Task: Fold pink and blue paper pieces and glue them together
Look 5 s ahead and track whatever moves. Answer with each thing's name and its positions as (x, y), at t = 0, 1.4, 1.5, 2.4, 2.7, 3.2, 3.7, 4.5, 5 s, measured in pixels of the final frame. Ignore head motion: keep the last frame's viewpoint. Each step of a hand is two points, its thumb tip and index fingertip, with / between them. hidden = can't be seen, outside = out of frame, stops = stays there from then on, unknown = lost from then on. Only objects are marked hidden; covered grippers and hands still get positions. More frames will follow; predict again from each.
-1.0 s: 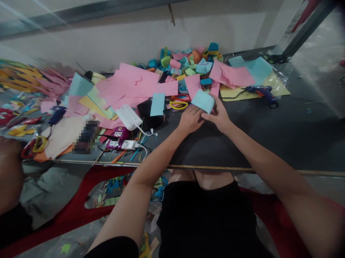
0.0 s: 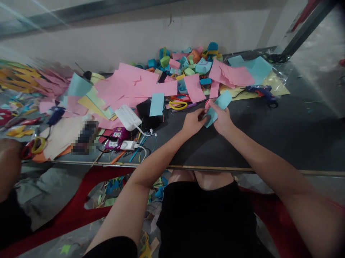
light blue paper strip: (217, 108) (213, 113) (213, 113) (208, 117) (208, 114) (201, 112) (207, 110) (210, 110) (208, 114)
left hand: (207, 115)/(207, 110) (213, 117)/(210, 114) (214, 119)/(211, 116) (214, 116)/(210, 114) (212, 123)/(213, 118) (202, 110)/(204, 118) (206, 102)/(211, 114) (210, 114)/(207, 115) (211, 114)/(208, 117)
right hand: (208, 102)/(211, 103) (213, 98)/(207, 101) (213, 98)/(206, 102) (207, 101)/(211, 105) (211, 99)/(210, 102) (208, 107)/(199, 104) (206, 104)/(204, 104) (209, 99)/(211, 103) (208, 101)/(207, 107)

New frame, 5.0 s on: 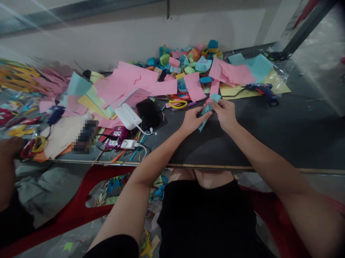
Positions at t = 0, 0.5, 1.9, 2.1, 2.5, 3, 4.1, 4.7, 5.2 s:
light blue paper strip: (208, 113) (205, 118) (205, 118) (209, 116) (210, 115) (211, 115) (214, 112) (206, 96) (209, 92)
left hand: (212, 112)/(208, 116) (214, 110)/(211, 120) (214, 110)/(214, 118) (216, 115)/(216, 122) (216, 124)/(218, 123) (217, 128)/(218, 124) (217, 128)/(219, 131) (215, 116)/(216, 118) (212, 113)/(212, 116)
right hand: (208, 99)/(208, 106) (205, 103)/(202, 109) (209, 100)/(206, 106) (212, 96)/(211, 104) (213, 95)/(212, 103) (213, 94)/(213, 102) (218, 90)/(218, 99) (204, 107)/(208, 110) (205, 101)/(210, 107)

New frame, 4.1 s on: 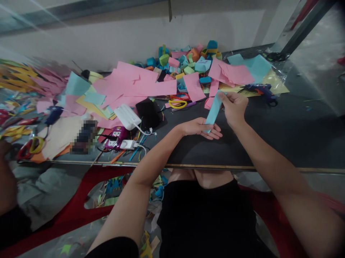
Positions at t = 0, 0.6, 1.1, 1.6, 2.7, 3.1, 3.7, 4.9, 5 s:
light blue paper strip: (214, 112) (205, 96) (209, 92) (208, 89) (216, 98) (218, 101) (215, 99) (209, 109) (209, 109)
left hand: (217, 129)/(218, 131) (214, 116)/(216, 119) (212, 113)/(211, 116) (212, 110)/(213, 114) (213, 119)/(212, 122) (214, 122)/(211, 124) (207, 117)/(205, 120) (202, 118)/(199, 120) (202, 118)/(198, 120)
right hand: (218, 90)/(218, 99) (203, 107)/(208, 110) (205, 102)/(210, 107) (206, 104)/(209, 106) (218, 91)/(221, 93) (229, 84)/(227, 88) (236, 82)/(236, 85) (209, 113)/(208, 117) (211, 112)/(209, 115)

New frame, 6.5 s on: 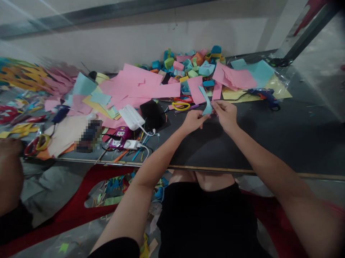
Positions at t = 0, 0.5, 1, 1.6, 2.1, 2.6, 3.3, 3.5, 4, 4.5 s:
light blue paper strip: (208, 104) (212, 99) (208, 109) (208, 107) (208, 106) (207, 101) (206, 106) (206, 106) (202, 108) (206, 114)
left hand: (209, 115)/(209, 119) (204, 107)/(197, 94) (203, 110)/(205, 109) (205, 113)/(208, 113) (197, 106)/(200, 105) (193, 101)/(194, 103) (193, 98)/(191, 98) (193, 97)/(190, 97) (201, 102)/(198, 107) (207, 106)/(204, 110)
right hand: (211, 103)/(210, 102) (217, 100)/(217, 101) (213, 110)/(213, 106) (212, 113)/(212, 112) (219, 108)/(221, 106) (230, 101)/(233, 97) (211, 106)/(213, 113) (210, 107)/(212, 112) (213, 103)/(209, 102) (207, 112)/(207, 109)

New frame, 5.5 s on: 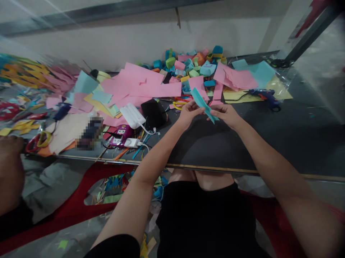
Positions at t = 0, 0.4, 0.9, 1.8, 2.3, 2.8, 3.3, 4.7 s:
light blue paper strip: (203, 105) (205, 105) (210, 121) (209, 118) (209, 119) (209, 118) (206, 118) (207, 132)
left hand: (206, 108)/(203, 102) (199, 100)/(194, 99) (205, 128)/(203, 125) (200, 121)/(197, 122) (199, 120)/(196, 121) (200, 125)/(203, 124) (204, 131)/(202, 122) (203, 131)/(207, 121)
right hand: (208, 112)/(206, 112) (210, 105)/(212, 111) (214, 120)/(213, 117) (213, 119)/(219, 121) (215, 121)/(219, 121) (214, 118)/(221, 112) (207, 130)/(198, 121) (204, 150)/(198, 146)

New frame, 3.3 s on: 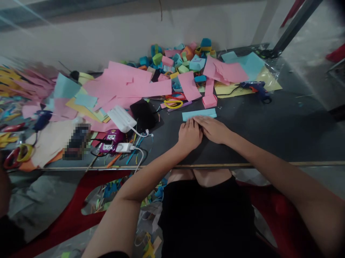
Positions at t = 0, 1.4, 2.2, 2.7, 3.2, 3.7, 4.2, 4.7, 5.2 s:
light blue paper strip: (199, 115) (201, 129) (203, 128) (203, 127) (198, 129) (201, 128) (199, 126) (201, 123) (202, 124)
left hand: (199, 128)/(196, 119) (198, 128)/(200, 117) (197, 133)/(198, 134) (194, 130)/(194, 132) (194, 141)/(195, 132) (191, 139)/(193, 133) (192, 126)/(191, 127) (188, 123)/(191, 124) (195, 135)/(194, 125)
right hand: (201, 127)/(192, 118) (200, 148)/(193, 144) (207, 128)/(206, 130) (211, 126)/(212, 126) (210, 127)/(199, 124) (211, 136)/(202, 130) (204, 124)/(205, 126) (210, 120)/(209, 119) (211, 119)/(207, 112)

